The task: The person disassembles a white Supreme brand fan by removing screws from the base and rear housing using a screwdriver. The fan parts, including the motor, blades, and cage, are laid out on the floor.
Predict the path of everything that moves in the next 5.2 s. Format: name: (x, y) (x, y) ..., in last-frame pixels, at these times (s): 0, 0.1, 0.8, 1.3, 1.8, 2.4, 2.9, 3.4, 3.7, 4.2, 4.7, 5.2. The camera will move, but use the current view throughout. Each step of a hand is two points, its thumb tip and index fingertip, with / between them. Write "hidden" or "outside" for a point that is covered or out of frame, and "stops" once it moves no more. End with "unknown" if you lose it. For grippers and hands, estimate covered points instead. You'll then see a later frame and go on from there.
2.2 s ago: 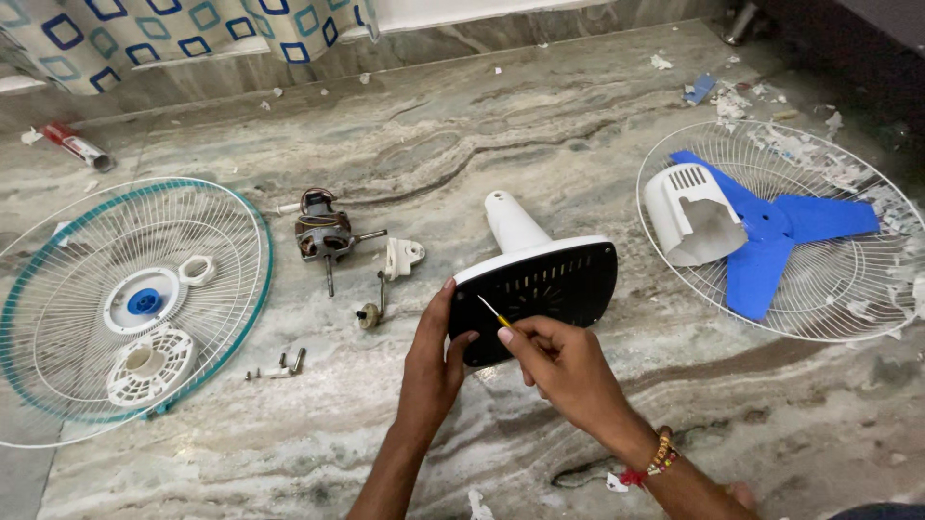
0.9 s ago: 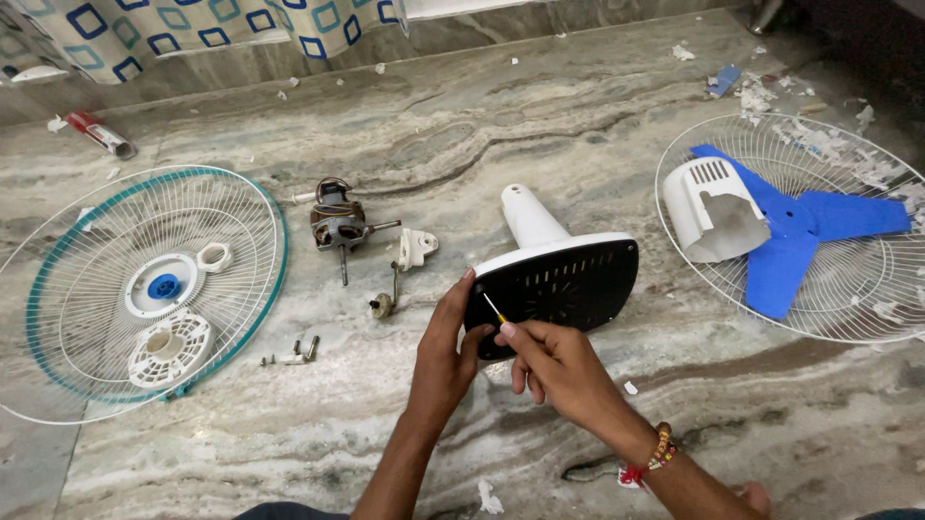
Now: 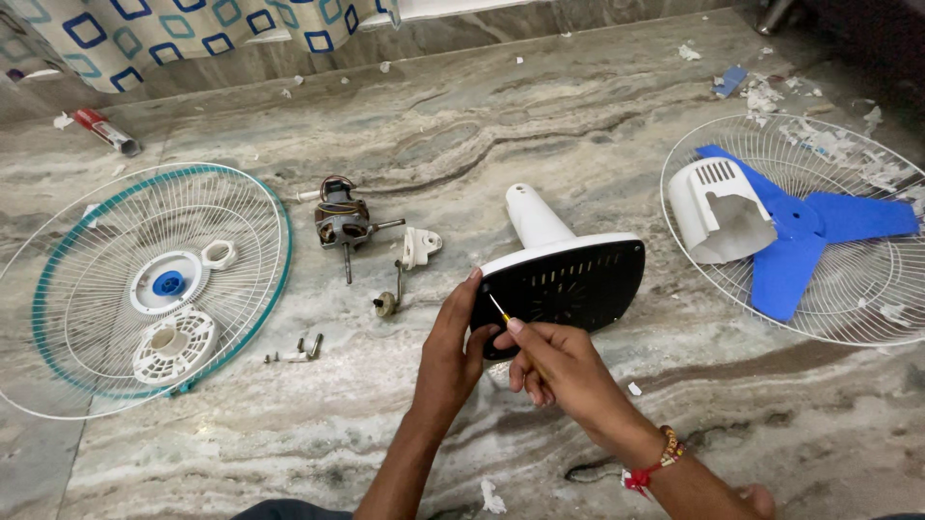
right hand: (518, 323)/(497, 351) (513, 328)/(495, 353) (511, 340)/(521, 337) (512, 337)/(509, 356) (518, 323)/(500, 355) (514, 341)/(522, 327) (511, 339)/(525, 332) (510, 336)/(523, 332) (507, 334)/(523, 331) (523, 328)/(523, 339) (523, 329)/(513, 351) (523, 323)/(508, 353)

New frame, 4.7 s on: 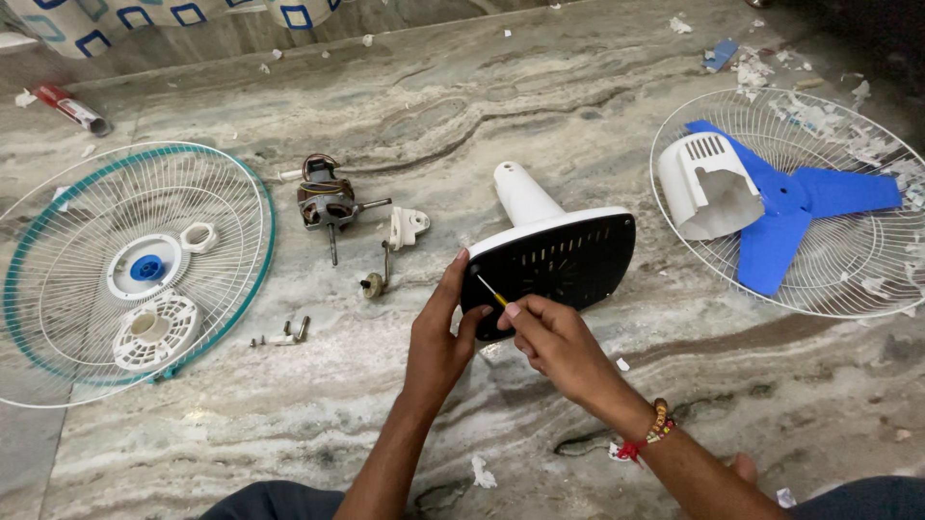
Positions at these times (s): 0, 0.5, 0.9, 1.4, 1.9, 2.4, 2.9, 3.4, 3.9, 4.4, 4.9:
right hand: (513, 309)/(504, 331) (513, 303)/(498, 333) (511, 319)/(511, 310) (516, 314)/(517, 321) (516, 308)/(514, 331) (515, 299)/(502, 334) (519, 296)/(495, 329) (500, 318)/(514, 323) (516, 303)/(505, 339) (515, 296)/(499, 337) (516, 295)/(497, 328)

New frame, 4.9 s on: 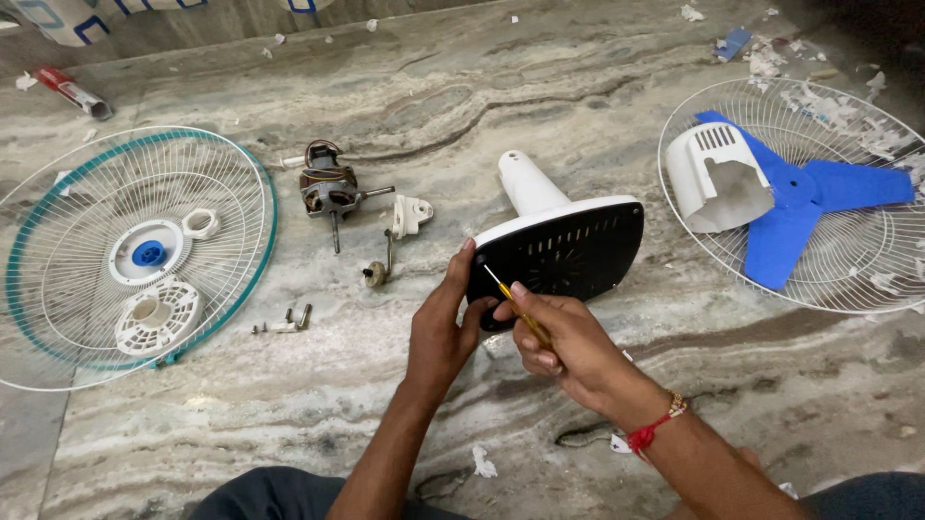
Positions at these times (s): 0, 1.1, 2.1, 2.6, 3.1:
right hand: (522, 287)/(501, 320) (508, 301)/(511, 292) (524, 282)/(501, 317) stops

